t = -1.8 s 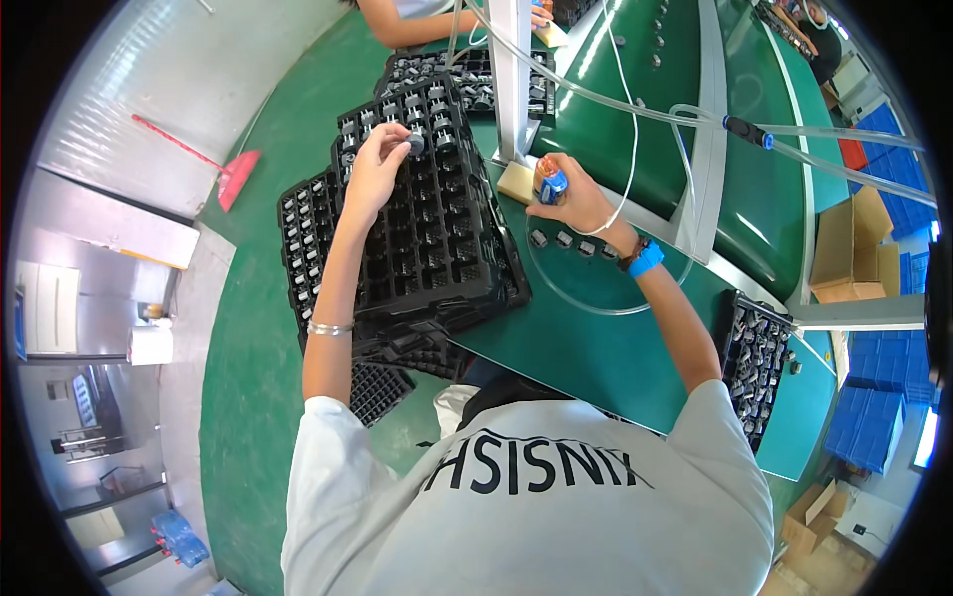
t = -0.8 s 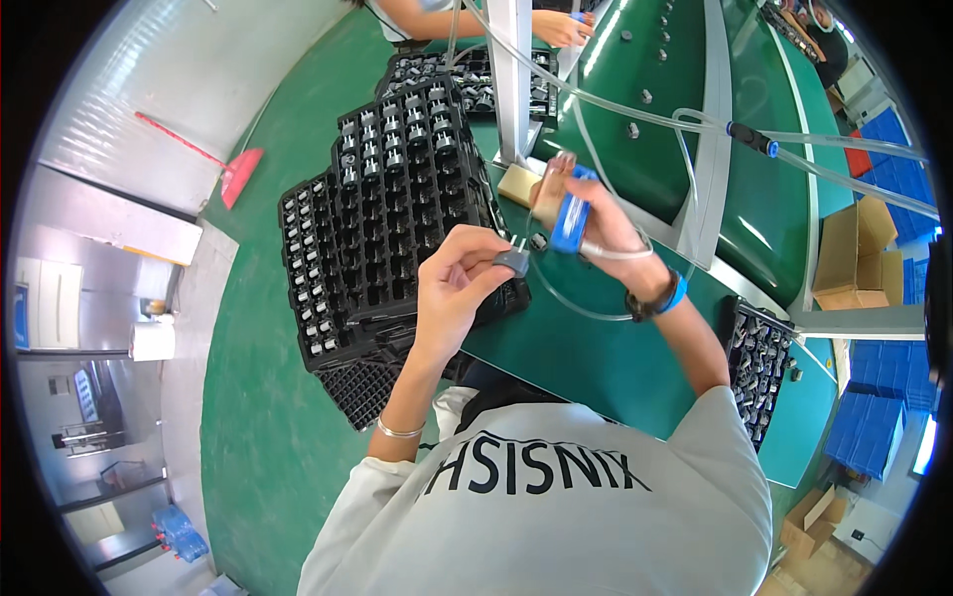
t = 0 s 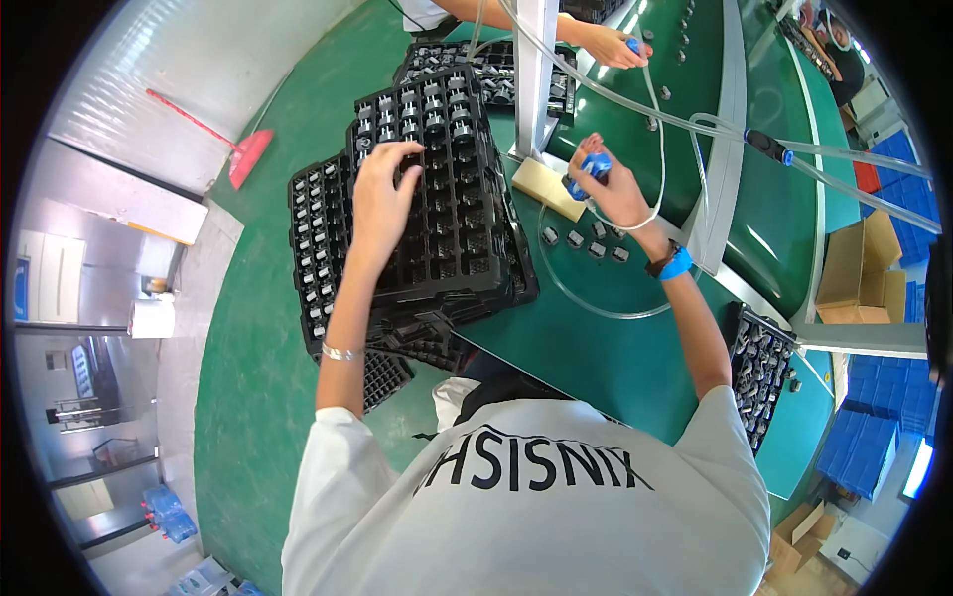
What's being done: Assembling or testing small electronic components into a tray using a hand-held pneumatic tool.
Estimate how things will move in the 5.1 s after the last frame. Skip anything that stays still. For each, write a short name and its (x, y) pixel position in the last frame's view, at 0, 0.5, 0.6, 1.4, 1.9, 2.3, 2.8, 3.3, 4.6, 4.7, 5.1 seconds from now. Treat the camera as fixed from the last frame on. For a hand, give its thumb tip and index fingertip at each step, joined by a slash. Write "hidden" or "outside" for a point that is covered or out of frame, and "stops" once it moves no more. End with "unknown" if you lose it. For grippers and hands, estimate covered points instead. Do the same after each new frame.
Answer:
blue and amber pneumatic tool: (587, 171) (564, 179) (565, 180) (658, 129) (560, 219) (569, 206) (565, 177) (572, 172) (562, 225) (559, 227) (569, 168)
grey two-pin plug: (570, 195) (610, 155) (617, 148) (658, 109) (658, 100) (658, 100) (658, 100) (658, 100) hidden hidden hidden
grey two-pin plug: (406, 145) (405, 145) (408, 144) (477, 235) (533, 254) (538, 231) hidden hidden (643, 125) (643, 125) hidden
grey two-pin plug: (387, 151) (387, 151) (387, 151) (387, 151) (387, 151) (387, 151) (374, 156) (393, 153) (535, 261) (529, 265) (555, 193)
left hand: (417, 169)/(416, 151) (407, 157)/(406, 143) (406, 154)/(406, 141) (463, 243)/(464, 220) (525, 263)/(519, 238) (513, 246)/(501, 210) (381, 164)/(379, 151) (378, 154)/(386, 146) (534, 276)/(526, 245) (531, 281)/(514, 242) (357, 177)/(357, 157)
right hand: (577, 171)/(580, 154) (546, 205)/(564, 156) (547, 207)/(565, 155) (646, 129)/(657, 114) (562, 196)/(527, 203) (572, 189)/(546, 184) (553, 195)/(561, 164) (552, 186)/(562, 163) (561, 206)/(527, 213) (557, 207)/(524, 208) (560, 180)/(566, 153)

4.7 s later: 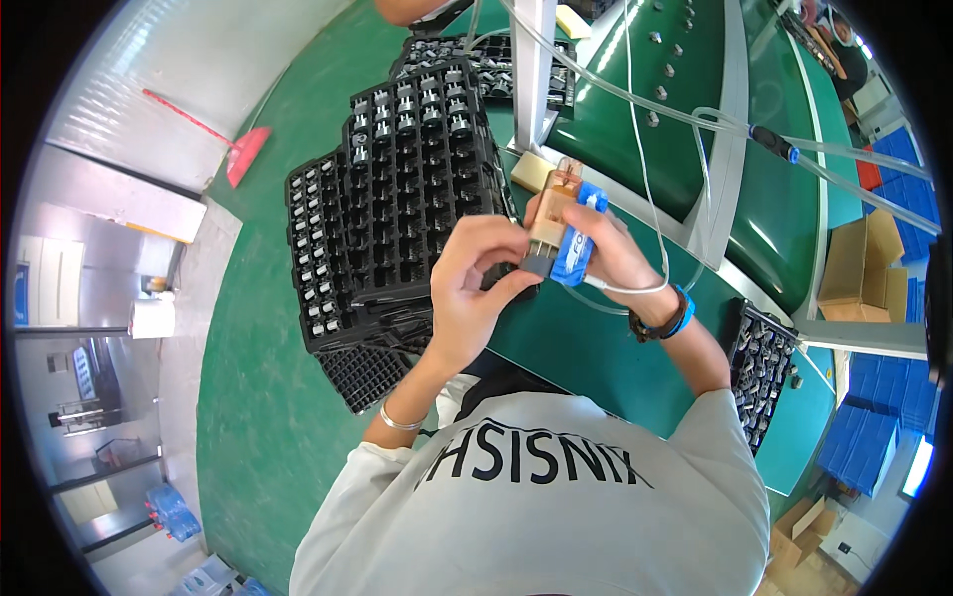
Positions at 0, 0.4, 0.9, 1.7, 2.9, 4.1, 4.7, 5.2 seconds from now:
blue and amber pneumatic tool: (567, 222) (576, 161) (570, 172) (569, 174) (563, 172) (562, 174) (625, 128) (666, 123)
grey two-pin plug: (538, 262) (563, 186) hidden hidden (568, 203) hidden hidden hidden
grey two-pin plug: (359, 152) (357, 156) (360, 146) (446, 238) hidden (559, 275) (483, 303) (493, 268)
left hand: (538, 278)/(521, 237) (359, 168)/(359, 148) (358, 150)/(356, 141) (427, 239)/(439, 217) (568, 208)/(549, 166) (568, 287)/(570, 244) (482, 314)/(485, 291) (494, 280)/(487, 246)
right hand: (566, 201)/(531, 202) (567, 173)/(573, 146) (554, 197)/(569, 152) (551, 204)/(567, 154) (579, 204)/(566, 149) (575, 195)/(570, 154) (609, 125)/(617, 118) (649, 115)/(661, 111)

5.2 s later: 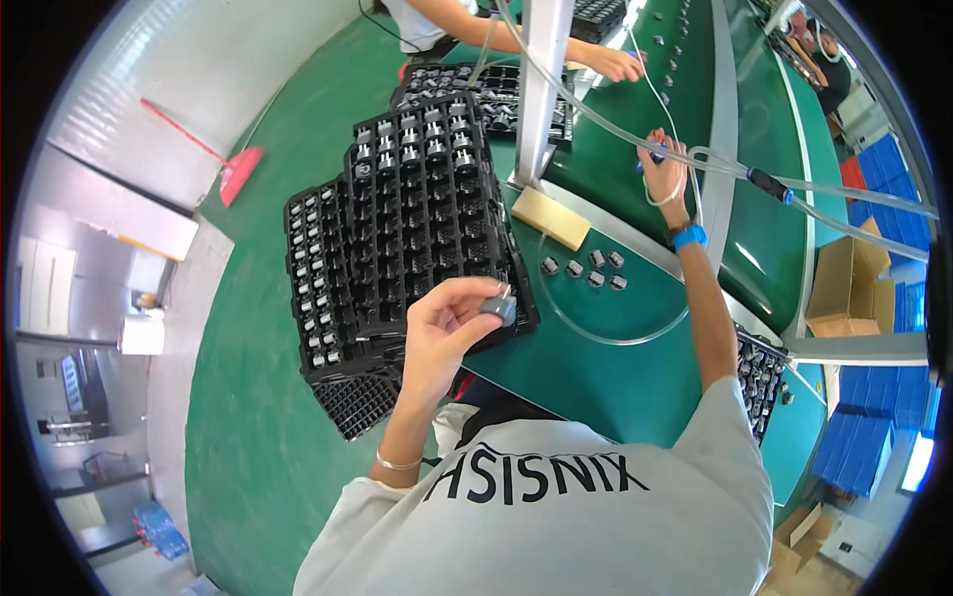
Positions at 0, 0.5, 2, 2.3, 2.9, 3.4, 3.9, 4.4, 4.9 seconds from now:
blue and amber pneumatic tool: (655, 153) (564, 257) (567, 219) (566, 199) (638, 157) (592, 206) (576, 284) (567, 204) (565, 208)
grey two-pin plug: (500, 308) (534, 291) hidden hidden hidden (646, 160) (646, 160) hidden hidden
grey two-pin plug: (463, 158) (463, 158) (461, 164) (465, 210) (511, 347) (538, 304) (549, 325) hidden hidden
left hand: (499, 318)/(491, 286) (529, 305)/(524, 276) (464, 168)/(462, 160) (448, 209)/(460, 196) (498, 355)/(502, 327) (535, 319)/(528, 288) (548, 330)/(542, 301) (435, 160)/(437, 142) (422, 148)/(421, 136)
right hand: (639, 146)/(650, 142) (568, 229)/(528, 241) (547, 238)/(565, 196) (546, 232)/(563, 176) (618, 154)/(632, 148) (590, 191)/(578, 185) (576, 265)/(544, 259) (557, 214)/(564, 191) (545, 233)/(564, 184)

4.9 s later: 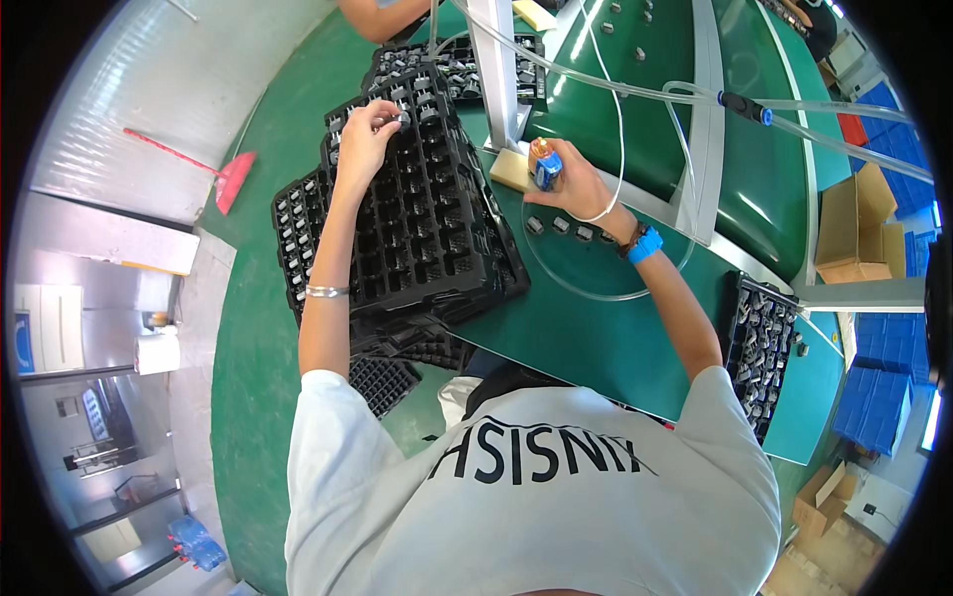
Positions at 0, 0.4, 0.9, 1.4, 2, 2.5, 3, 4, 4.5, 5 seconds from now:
blue and amber pneumatic tool: (546, 167) (612, 111) (584, 151) (542, 231) (547, 162) (544, 162) (628, 105) (567, 190) (547, 162) (542, 164)
grey two-pin plug: (398, 119) (397, 204) (498, 256) (510, 272) hidden hidden (627, 86) (624, 75) hidden hidden
grey two-pin plug: (379, 135) (379, 135) (379, 135) (379, 135) (381, 135) (374, 125) (418, 263) (529, 213) hidden hidden
left hand: (395, 127)/(393, 116) (392, 205)/(396, 187) (496, 271)/(483, 240) (516, 286)/(500, 253) (385, 142)/(384, 129) (365, 128)/(368, 118) (410, 269)/(408, 245) (460, 223)/(444, 189) (339, 167)/(335, 151) (334, 158)/(329, 148)
right hand: (529, 195)/(542, 143) (595, 113)/(604, 100) (580, 140)/(571, 130) (535, 216)/(508, 216) (535, 178)/(541, 149) (527, 183)/(538, 146) (615, 104)/(626, 91) (566, 171)/(544, 165) (535, 181)/(543, 150) (524, 194)/(536, 144)

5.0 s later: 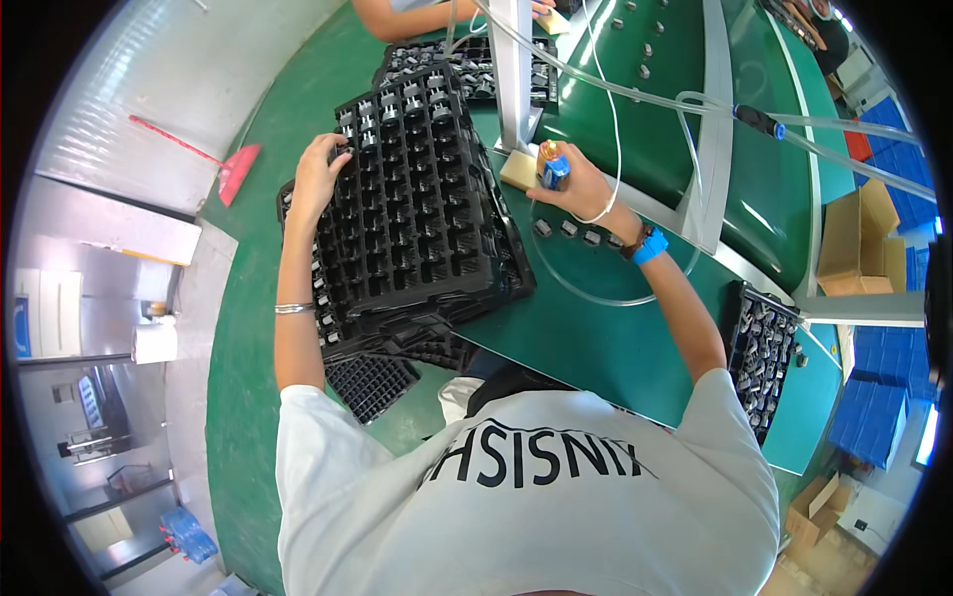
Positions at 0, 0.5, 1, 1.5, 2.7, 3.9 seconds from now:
blue and amber pneumatic tool: (552, 167) (622, 118) (637, 112) (560, 233) (595, 197) (573, 143)
grey two-pin plug: hidden hidden (640, 91) (626, 113) hidden hidden
grey two-pin plug: (340, 150) (338, 143) (431, 238) (511, 270) (560, 216) hidden
grey two-pin plug: hidden hidden (346, 135) (346, 135) (346, 135) (365, 148)
left hand: (344, 151)/(339, 141) (341, 151)/(337, 134) (399, 225)/(444, 217) (510, 265)/(500, 243) (490, 247)/(477, 209) (351, 160)/(355, 147)
right hand: (534, 195)/(548, 147) (605, 118)/(614, 106) (618, 110)/(628, 102) (570, 207)/(523, 208) (607, 175)/(577, 168) (561, 148)/(571, 129)

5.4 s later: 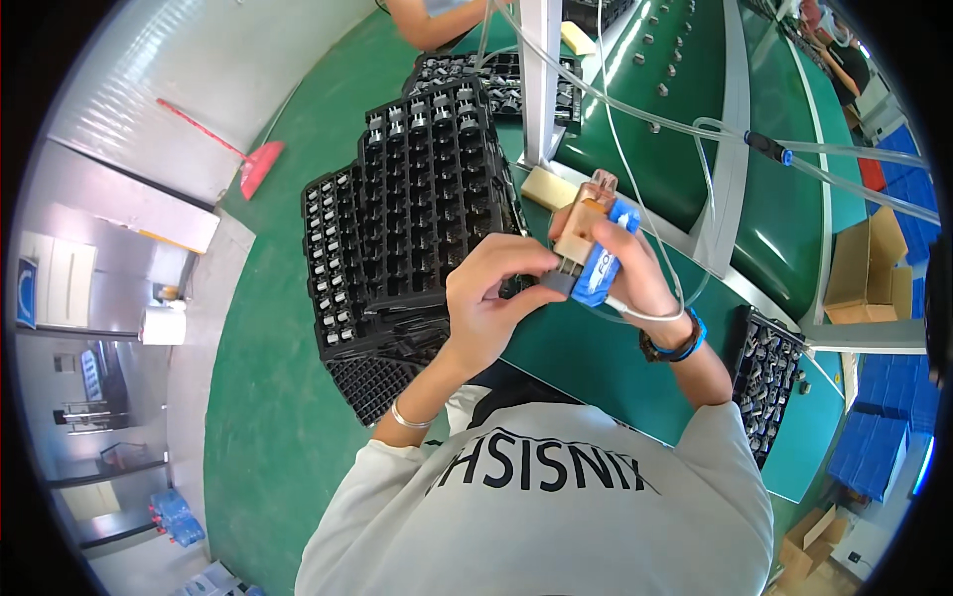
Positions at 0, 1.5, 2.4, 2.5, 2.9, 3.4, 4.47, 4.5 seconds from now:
blue and amber pneumatic tool: (596, 240) (663, 134) (576, 229) (588, 207) (582, 183) (574, 178) (575, 213) (574, 216)
grey two-pin plug: (560, 279) (667, 112) (664, 100) (664, 100) hidden hidden hidden hidden
grey two-pin plug: hidden (502, 237) (549, 262) (555, 236) hidden hidden (656, 133) (656, 133)
grey two-pin plug: hidden hidden (449, 112) (449, 112) (436, 114) (434, 103) (552, 245) (552, 248)
left hand: (560, 289)/(550, 249) (496, 250)/(487, 222) (548, 275)/(539, 239) (544, 249)/(529, 206) (435, 121)/(438, 109) (434, 103)/(432, 96) (542, 261)/(536, 233) (543, 263)/(536, 234)
right hand: (599, 216)/(561, 217) (644, 130)/(654, 124) (578, 203)/(542, 210) (590, 180)/(563, 181) (566, 191)/(575, 168) (558, 192)/(571, 163) (569, 202)/(541, 197) (569, 207)/(540, 202)

